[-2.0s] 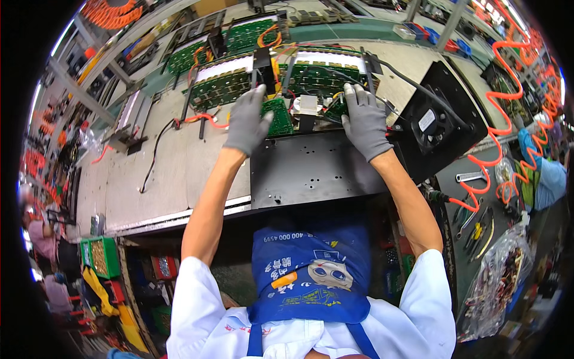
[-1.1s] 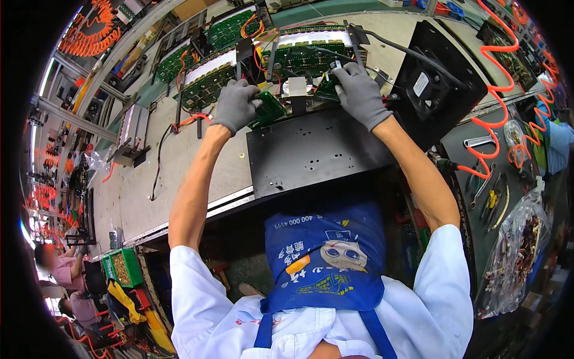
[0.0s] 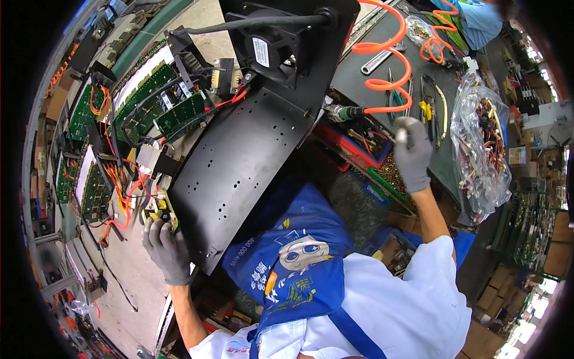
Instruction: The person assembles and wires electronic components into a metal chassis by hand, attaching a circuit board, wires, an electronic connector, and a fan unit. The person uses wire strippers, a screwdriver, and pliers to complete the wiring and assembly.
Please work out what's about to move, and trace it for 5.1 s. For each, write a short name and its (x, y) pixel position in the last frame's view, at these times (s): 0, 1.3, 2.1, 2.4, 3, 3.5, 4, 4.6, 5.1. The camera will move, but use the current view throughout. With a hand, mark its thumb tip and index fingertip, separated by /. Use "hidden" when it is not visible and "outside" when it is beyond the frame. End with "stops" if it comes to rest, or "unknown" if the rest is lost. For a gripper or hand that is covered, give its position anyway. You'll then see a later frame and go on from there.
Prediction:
green-handled needle-nose pliers: (397, 97) (297, 152) (184, 179) (179, 183) (173, 199) (170, 193) (177, 186) (177, 197) (180, 192)
left hand: (175, 230)/(168, 223) (181, 202)/(151, 190) (187, 201)/(154, 196) (192, 200)/(158, 193) (198, 197)/(158, 195) (196, 196)/(156, 197) (198, 196)/(159, 195) (197, 197)/(160, 193) (194, 198)/(157, 196)
right hand: (403, 132)/(401, 122) (304, 158)/(292, 126) (209, 174)/(204, 163) (198, 176)/(199, 166) (196, 195)/(193, 174) (197, 189)/(199, 171) (194, 182)/(206, 166) (201, 198)/(198, 169) (209, 191)/(209, 181)

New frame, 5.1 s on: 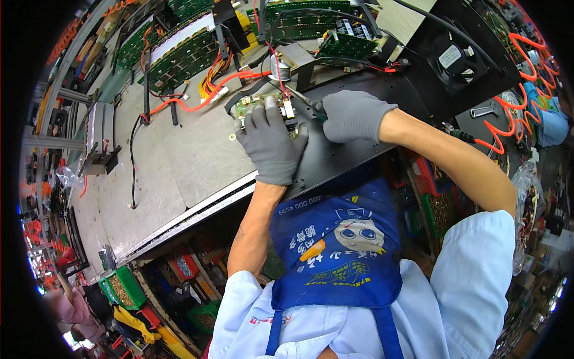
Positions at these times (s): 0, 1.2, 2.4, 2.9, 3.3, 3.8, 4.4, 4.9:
green-handled needle-nose pliers: (313, 107) (313, 103) (316, 109) (314, 110) (314, 110) (306, 111) (315, 112) (309, 96)
left hand: (302, 125)/(270, 98) (285, 122)/(253, 93) (270, 118)/(251, 91) (274, 119)/(252, 95) (274, 116)/(251, 93) (264, 118)/(247, 94) (268, 118)/(247, 93) (271, 116)/(252, 90)
right hand: (336, 126)/(332, 118) (333, 131)/(304, 110) (329, 121)/(315, 97) (324, 122)/(310, 100) (324, 122)/(310, 97) (323, 124)/(305, 101) (327, 124)/(330, 115) (328, 94)/(320, 85)

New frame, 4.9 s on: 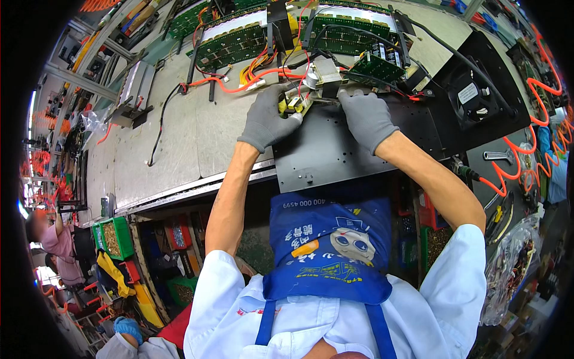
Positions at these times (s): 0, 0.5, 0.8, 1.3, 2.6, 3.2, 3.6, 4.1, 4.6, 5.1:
green-handled needle-nose pliers: (335, 105) (331, 105) (332, 109) (333, 103) (334, 102) (333, 102) (336, 104) (362, 103) (333, 102) (328, 104)
right hand: (353, 108)/(348, 98) (350, 110)/(346, 100) (346, 112)/(345, 101) (350, 112)/(349, 96) (352, 110)/(350, 110) (348, 113)/(349, 107) (348, 115)/(353, 116) (378, 117)/(375, 106) (348, 109)/(348, 96) (344, 116)/(344, 104)

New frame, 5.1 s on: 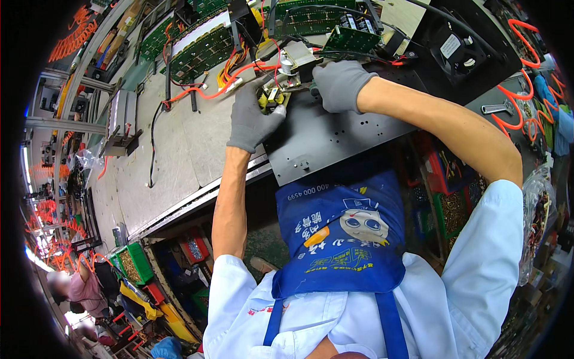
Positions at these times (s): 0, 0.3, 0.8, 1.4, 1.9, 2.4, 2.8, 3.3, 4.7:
small green circuit board with yellow transformer: (273, 99) (273, 99) (272, 95) (271, 96) (271, 98) (273, 97) (273, 97) (272, 97) (344, 132)
green-handled needle-nose pliers: (310, 87) (309, 87) (288, 51) (314, 85) (310, 85) (304, 87) (307, 90) (311, 95) (354, 105)
left hand: (278, 106)/(264, 80) (280, 107)/(265, 79) (273, 104)/(260, 82) (278, 103)/(264, 80) (277, 103)/(263, 81) (277, 105)/(263, 79) (278, 104)/(264, 80) (276, 104)/(262, 81) (346, 156)/(326, 98)
right hand: (329, 95)/(327, 83) (331, 95)/(331, 87) (312, 70)/(312, 54) (329, 85)/(328, 77) (328, 88)/(327, 82) (328, 99)/(327, 93) (330, 100)/(330, 93) (324, 108)/(325, 91) (372, 119)/(374, 103)

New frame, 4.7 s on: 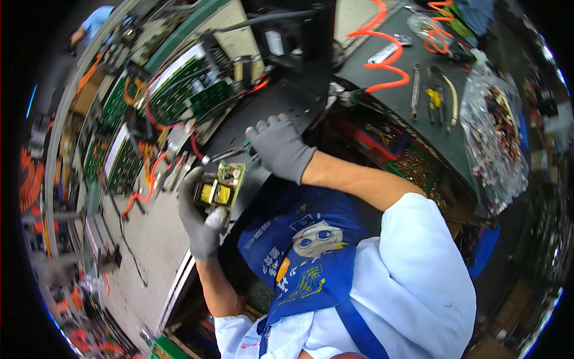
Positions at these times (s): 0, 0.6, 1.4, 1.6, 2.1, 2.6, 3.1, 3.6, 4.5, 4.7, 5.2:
small green circuit board with yellow transformer: (221, 188) (407, 146) (427, 111) stops
green circuit board with three black capacitors: (208, 99) (208, 99) (208, 99) (208, 99) (210, 98) (235, 129) (236, 127) (222, 134) stops
green-handled needle-nose pliers: (242, 148) (346, 199) (356, 183) (343, 177) (325, 172) (325, 147) (281, 105) (257, 98) (232, 105) (230, 110) (236, 109)
left hand: (222, 210)/(199, 169) (399, 166)/(409, 128) (350, 126)/(349, 104) (223, 100)/(209, 86) (208, 96)/(201, 78) (242, 137)/(231, 114) (256, 122)/(235, 117) (244, 139)/(225, 133) (247, 140)/(226, 134) (244, 140)/(223, 135) (243, 141)/(223, 138)
right hand: (265, 149)/(258, 135) (344, 191)/(342, 190) (348, 190)/(345, 193) (335, 186)/(333, 186) (318, 184)/(317, 183) (318, 162)/(318, 159) (284, 118)/(281, 109) (271, 98)/(265, 89) (242, 95)/(234, 88) (240, 96)/(235, 91) (243, 97)/(238, 92)

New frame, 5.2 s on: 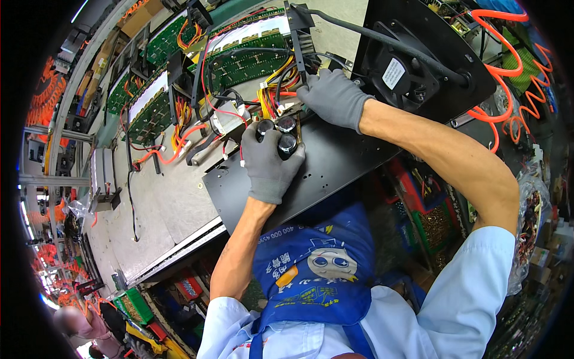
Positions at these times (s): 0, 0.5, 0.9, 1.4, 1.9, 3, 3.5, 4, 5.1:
green circuit board with three black capacitors: (277, 134) (277, 133) (274, 136) (269, 139) (263, 142) (264, 139) (266, 138) (267, 136) (261, 142)
green-handled needle-nose pliers: (302, 109) (294, 105) (302, 108) (318, 104) (311, 102) (312, 102) (307, 103) (299, 104) (330, 106)
right hand: (316, 99)/(312, 91) (315, 104)/(304, 95) (318, 105)/(307, 96) (335, 108)/(328, 96) (328, 95)/(324, 85) (330, 103)/(321, 93) (322, 98)/(316, 89) (312, 94)/(310, 89) (344, 117)/(342, 102)

